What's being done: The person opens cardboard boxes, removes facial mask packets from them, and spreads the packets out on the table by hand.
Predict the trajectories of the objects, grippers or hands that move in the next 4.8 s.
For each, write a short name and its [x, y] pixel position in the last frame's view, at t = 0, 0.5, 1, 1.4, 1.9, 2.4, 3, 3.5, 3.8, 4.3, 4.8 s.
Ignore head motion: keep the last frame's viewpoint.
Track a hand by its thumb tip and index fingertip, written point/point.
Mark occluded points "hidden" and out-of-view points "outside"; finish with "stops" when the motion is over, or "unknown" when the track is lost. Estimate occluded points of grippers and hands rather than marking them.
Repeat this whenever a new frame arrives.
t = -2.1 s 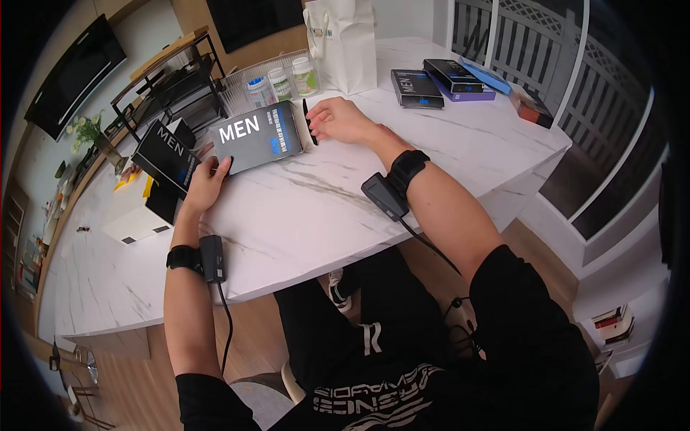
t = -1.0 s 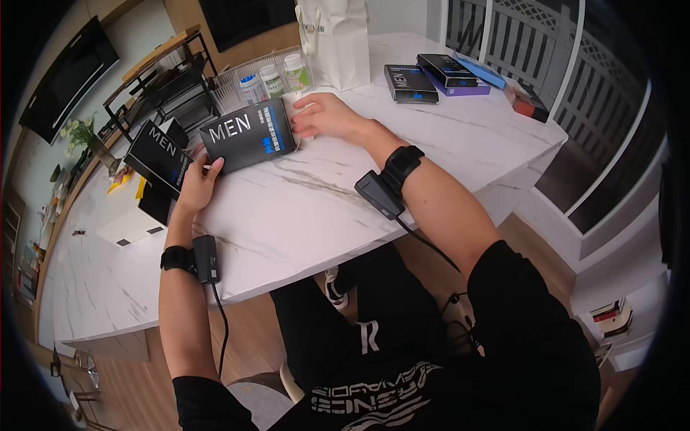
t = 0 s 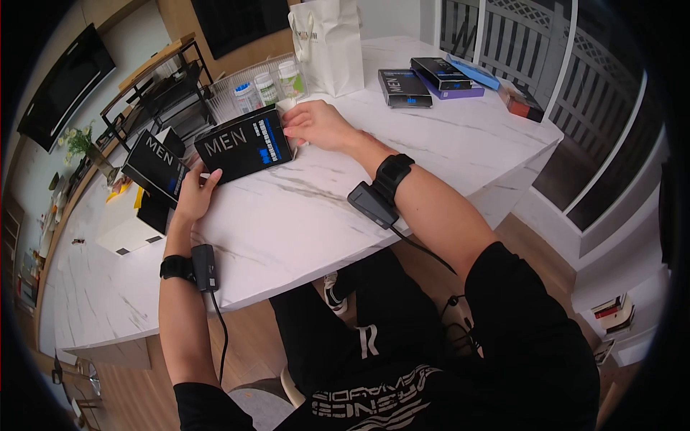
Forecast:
black MEN cardboard mask box: [244, 144] [244, 146] [247, 146] [247, 147] [244, 148] [244, 147] [242, 145] [241, 147] [240, 147] [220, 137] [189, 119]
bunch of black MEN mask packets: hidden hidden hidden hidden hidden hidden [293, 127] [292, 131] [293, 132] [286, 115] [315, 117]
left hand: [220, 170]/[214, 162] [220, 171]/[214, 162] [225, 172]/[217, 163] [224, 165]/[221, 159] [227, 171]/[220, 166] [225, 169]/[220, 163] [221, 167]/[215, 160] [220, 168]/[215, 159] [219, 165]/[213, 156] [198, 156]/[185, 155] [173, 149]/[176, 157]
right hand: [286, 132]/[285, 122] [285, 132]/[285, 126] [290, 134]/[288, 128] [293, 132]/[290, 129] [291, 136]/[288, 130] [291, 134]/[288, 131] [291, 135]/[296, 122] [288, 136]/[288, 126] [288, 134]/[289, 127] [311, 105]/[313, 101] [341, 102]/[347, 105]

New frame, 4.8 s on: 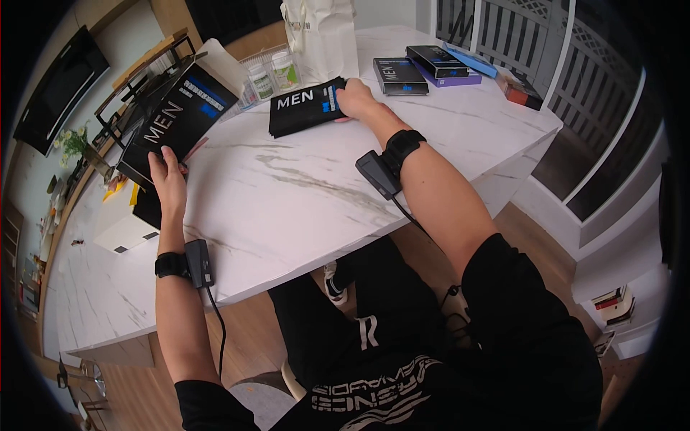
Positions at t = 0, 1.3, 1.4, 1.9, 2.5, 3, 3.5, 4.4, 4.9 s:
black MEN cardboard mask box: [181, 113] [281, 38] [319, 9] [397, 59] stops
bunch of black MEN mask packets: [308, 107] [265, 149] [265, 149] [265, 149] [262, 148] [257, 149] [261, 155] [263, 153] [245, 125]
left hand: [166, 144]/[170, 152] [195, 143]/[210, 146] [199, 144]/[212, 148] [216, 156]/[218, 160] [241, 187]/[219, 149] [232, 173]/[218, 147] [216, 154]/[210, 178] [247, 185]/[229, 147] [240, 165]/[232, 148]
right hand: [335, 91]/[341, 94] [321, 55]/[326, 53] [353, 42]/[360, 40] [393, 69]/[404, 83] [281, 153]/[287, 107] [279, 173]/[286, 120] [274, 136]/[301, 139] [269, 134]/[279, 138] [261, 134]/[257, 111]

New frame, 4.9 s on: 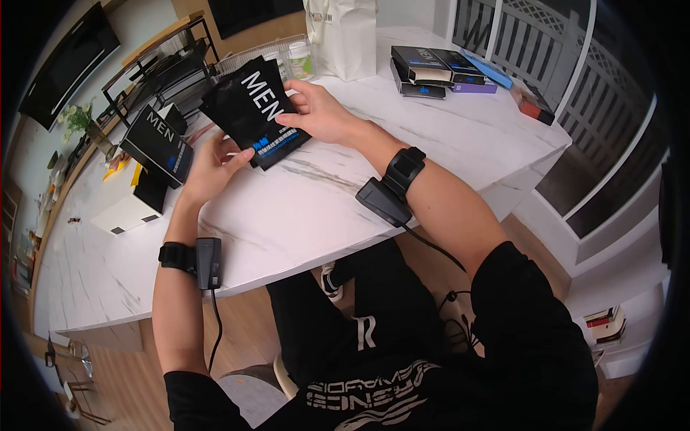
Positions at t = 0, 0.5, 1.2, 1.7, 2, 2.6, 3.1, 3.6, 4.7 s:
bunch of black MEN mask packets: [259, 112] [264, 114] [268, 108] [263, 110] [282, 90] [297, 76] [285, 83] [327, 68] [308, 91]
left hand: [251, 152]/[244, 135] [248, 144]/[247, 133] [213, 141]/[202, 134] [231, 130]/[235, 123] [222, 137]/[205, 130] [239, 140]/[233, 140] [237, 128]/[243, 119] [234, 142]/[219, 142] [243, 145]/[239, 137]
right hand: [276, 122]/[274, 98] [270, 135]/[276, 106] [275, 119]/[281, 104] [277, 116]/[283, 103] [283, 96]/[296, 86] [297, 82]/[311, 79] [287, 84]/[292, 79] [323, 70]/[334, 66] [325, 98]/[327, 81]

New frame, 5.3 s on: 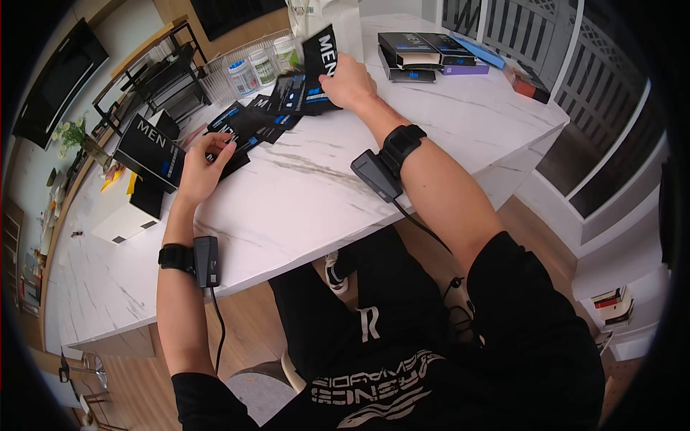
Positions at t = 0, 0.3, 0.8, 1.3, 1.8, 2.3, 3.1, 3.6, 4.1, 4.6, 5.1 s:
bunch of black MEN mask packets: [310, 75] [317, 79] [304, 106] [283, 68] [272, 77] [246, 118] [254, 116] [286, 68] [281, 91] [289, 67] [336, 80]
left hand: [232, 146]/[229, 139] [233, 147]/[229, 140] [232, 148]/[229, 140] [229, 146]/[225, 139] [229, 141]/[225, 136] [201, 126]/[200, 125] [226, 134]/[232, 126] [206, 128]/[174, 126] [219, 135]/[219, 132] [220, 138]/[206, 126] [218, 136]/[208, 124]
right hand: [323, 74]/[334, 63] [329, 78]/[340, 67] [307, 121]/[332, 95] [297, 79]/[309, 66] [292, 79]/[303, 65] [272, 119]/[276, 105] [268, 95]/[273, 84] [299, 66]/[311, 56] [298, 79]/[311, 71] [318, 50]/[329, 49] [353, 54]/[374, 39]

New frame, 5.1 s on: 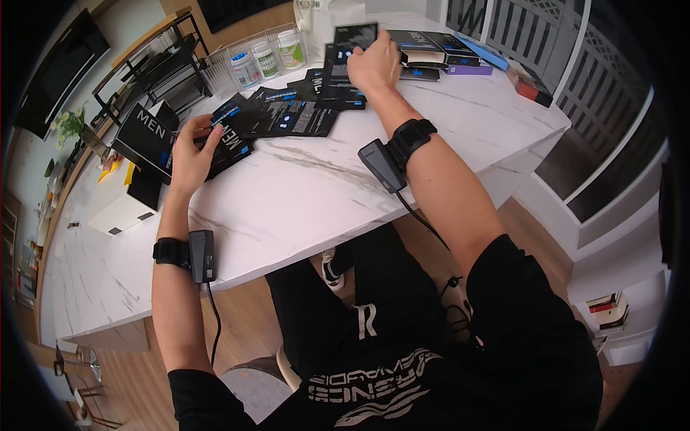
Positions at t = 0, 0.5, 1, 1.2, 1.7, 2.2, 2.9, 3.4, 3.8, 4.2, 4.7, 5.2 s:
bunch of black MEN mask packets: [343, 73] [287, 114] stops
black MEN cardboard mask box: [144, 139] [144, 139] [152, 137] [155, 128] [235, 102] [248, 95] [221, 98] [221, 97] [217, 92] [209, 84] [217, 91] [259, 49]
left hand: [219, 127]/[209, 116] [139, 128]/[88, 162] [151, 141]/[128, 150] [158, 132]/[138, 136] [211, 120]/[195, 97] [210, 118]/[191, 103] [208, 109]/[219, 120] [208, 110]/[224, 117] [201, 109]/[215, 114] [200, 110]/[202, 99] [202, 111]/[198, 93] [183, 110]/[191, 100]
right hand: [359, 50]/[380, 35] [301, 135]/[306, 99] [291, 110]/[293, 87] [290, 101]/[295, 80] [266, 115]/[262, 57] [266, 104]/[268, 79] [263, 101]/[265, 60] [262, 98]/[263, 66] [273, 100]/[265, 68] [277, 95]/[271, 87] [248, 116]/[250, 90] [257, 67]/[266, 54]

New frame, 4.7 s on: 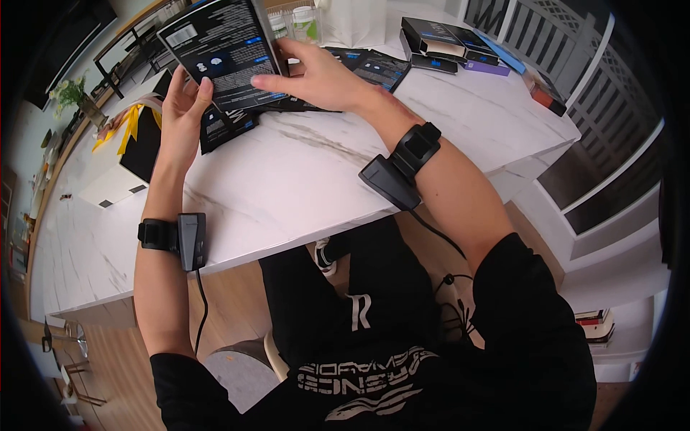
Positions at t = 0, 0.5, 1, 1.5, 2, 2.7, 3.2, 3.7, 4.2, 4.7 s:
black MEN cardboard mask box: [226, 54] [280, 14] outside outside outside outside outside outside [282, 51] outside
left hand: [206, 78]/[204, 59] [186, 76]/[195, 68] [192, 81]/[200, 79] [198, 82]/[200, 79] [200, 85]/[204, 81] [211, 91]/[213, 85] [214, 92]/[216, 87] [220, 94]/[222, 94] [219, 86]/[243, 92] [229, 91]/[240, 80]
right hand: [257, 87]/[261, 60] [273, 34]/[283, 22] outside outside outside outside outside outside [291, 27]/[283, 42] [305, 21]/[320, 4]

